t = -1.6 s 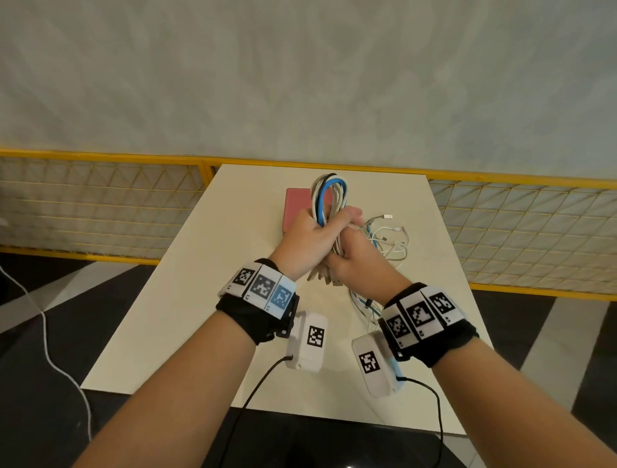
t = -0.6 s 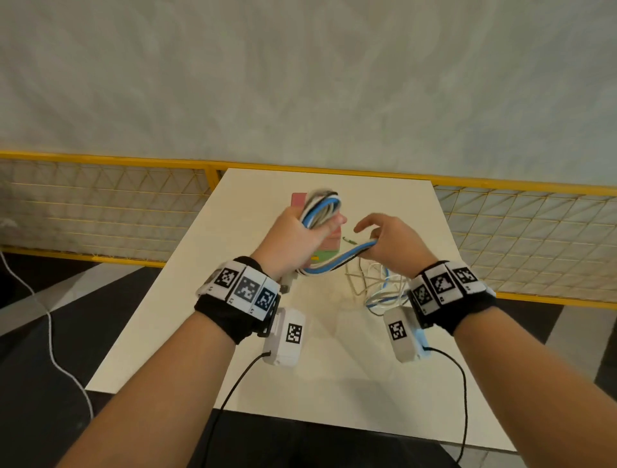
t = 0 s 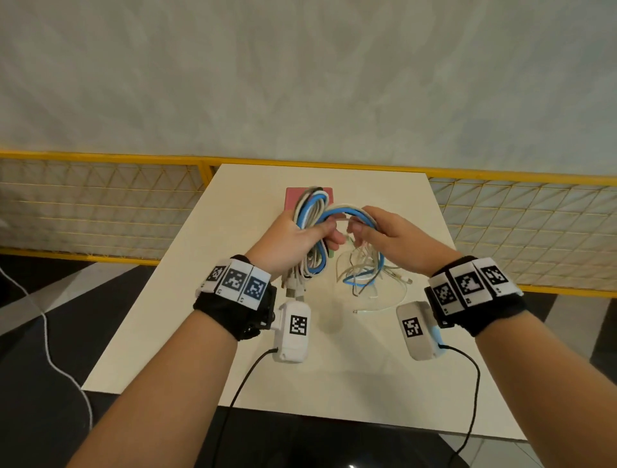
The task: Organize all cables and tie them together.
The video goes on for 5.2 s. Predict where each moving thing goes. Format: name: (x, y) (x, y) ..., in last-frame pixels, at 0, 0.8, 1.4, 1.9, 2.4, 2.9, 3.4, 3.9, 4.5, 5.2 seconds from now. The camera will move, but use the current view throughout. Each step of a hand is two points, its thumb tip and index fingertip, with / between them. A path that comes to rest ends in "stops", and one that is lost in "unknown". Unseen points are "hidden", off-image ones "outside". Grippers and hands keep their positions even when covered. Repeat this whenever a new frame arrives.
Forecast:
bundle of white, blue and black cables: (314, 230) (314, 223) (321, 224) (329, 232) (311, 213) (299, 201) (275, 204) (317, 230) (305, 207) (333, 209)
left hand: (334, 222)/(339, 233) (344, 214)/(332, 228) (344, 212)/(333, 232) (358, 234)/(353, 223) (339, 188)/(339, 202) (325, 170)/(311, 197) (310, 182)/(299, 206) (346, 232)/(330, 239) (325, 188)/(318, 204) (364, 209)/(356, 199)
right hand: (352, 225)/(352, 234) (354, 224)/(360, 229) (370, 207)/(350, 218) (342, 216)/(330, 210) (324, 251)/(318, 214) (306, 251)/(302, 225) (326, 243)/(314, 238) (332, 224)/(315, 163) (347, 209)/(343, 217) (352, 173)/(332, 178)

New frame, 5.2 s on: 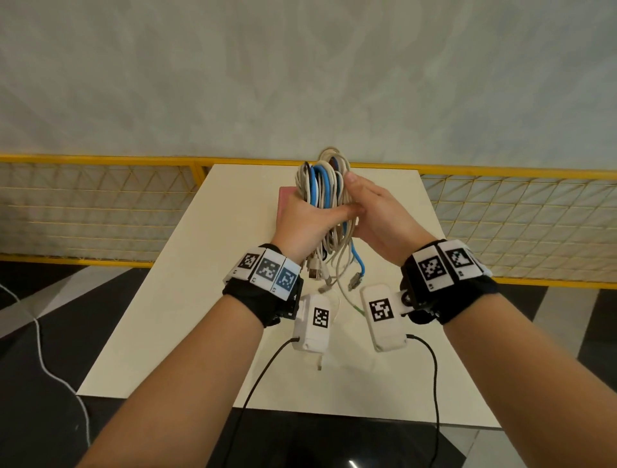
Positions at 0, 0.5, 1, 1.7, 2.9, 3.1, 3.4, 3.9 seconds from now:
bundle of white, blue and black cables: (325, 207) (310, 199) (304, 192) (319, 215) (321, 212) (329, 206) (326, 196) (314, 186)
left hand: (356, 207)/(348, 198) (339, 181)/(329, 183) (323, 174)/(323, 168) (347, 206)/(341, 214) (349, 210)/(336, 200) (359, 211)/(348, 196) (352, 201)/(344, 184) (338, 185)/(332, 175)
right hand: (343, 172)/(324, 177) (325, 257)/(332, 178) (322, 241)/(321, 248) (365, 219)/(355, 211) (358, 187)/(339, 200) (349, 191)/(319, 195) (349, 183)/(318, 179) (330, 232)/(321, 244)

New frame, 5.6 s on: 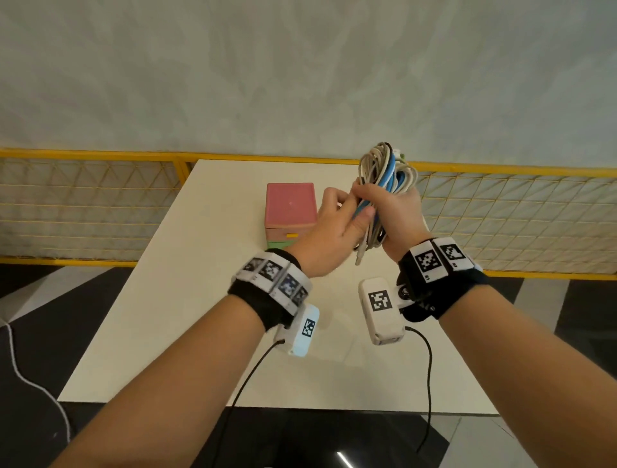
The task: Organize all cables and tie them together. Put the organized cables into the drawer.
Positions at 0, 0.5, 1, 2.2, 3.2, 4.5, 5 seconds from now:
bundle of white, blue and black cables: (381, 193) (340, 200) (294, 192) (300, 228) (286, 216) (299, 255) (298, 256)
green drawer with yellow handle: (282, 245) hidden hidden (311, 247) (294, 265) (297, 272) (297, 272)
left hand: (368, 206)/(364, 210) (386, 204)/(326, 161) (327, 195)/(319, 174) (300, 239)/(294, 216) (293, 228)/(287, 215) (298, 256)/(293, 255) (295, 266)/(280, 247)

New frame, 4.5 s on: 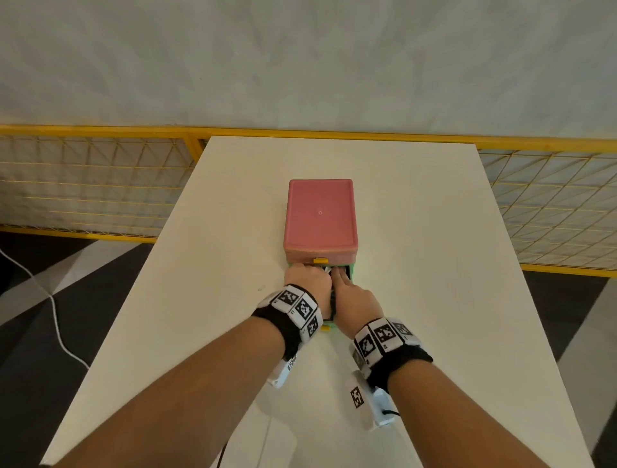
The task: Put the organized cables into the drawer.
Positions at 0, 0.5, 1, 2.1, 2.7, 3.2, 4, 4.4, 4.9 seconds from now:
bundle of white, blue and black cables: (329, 285) (327, 286) (325, 287) (330, 290) (326, 286) (326, 288) (319, 289) (317, 287) (317, 280)
green drawer with yellow handle: (328, 301) (328, 301) (328, 301) (328, 301) (328, 301) (328, 301) (321, 297) (320, 294) (318, 290)
left hand: (326, 288)/(321, 284) (322, 300)/(304, 271) (331, 295)/(316, 274) (324, 306)/(338, 274) (336, 312)/(336, 295) (326, 316)/(329, 298) (296, 285)/(308, 282) (288, 261)/(314, 229) (292, 260)/(313, 229)
right hand: (335, 301)/(335, 264) (348, 309)/(342, 266) (348, 313)/(338, 272) (352, 315)/(339, 287) (344, 316)/(340, 308) (342, 312)/(327, 292) (341, 354)/(337, 317) (339, 301)/(324, 275) (332, 307)/(319, 277)

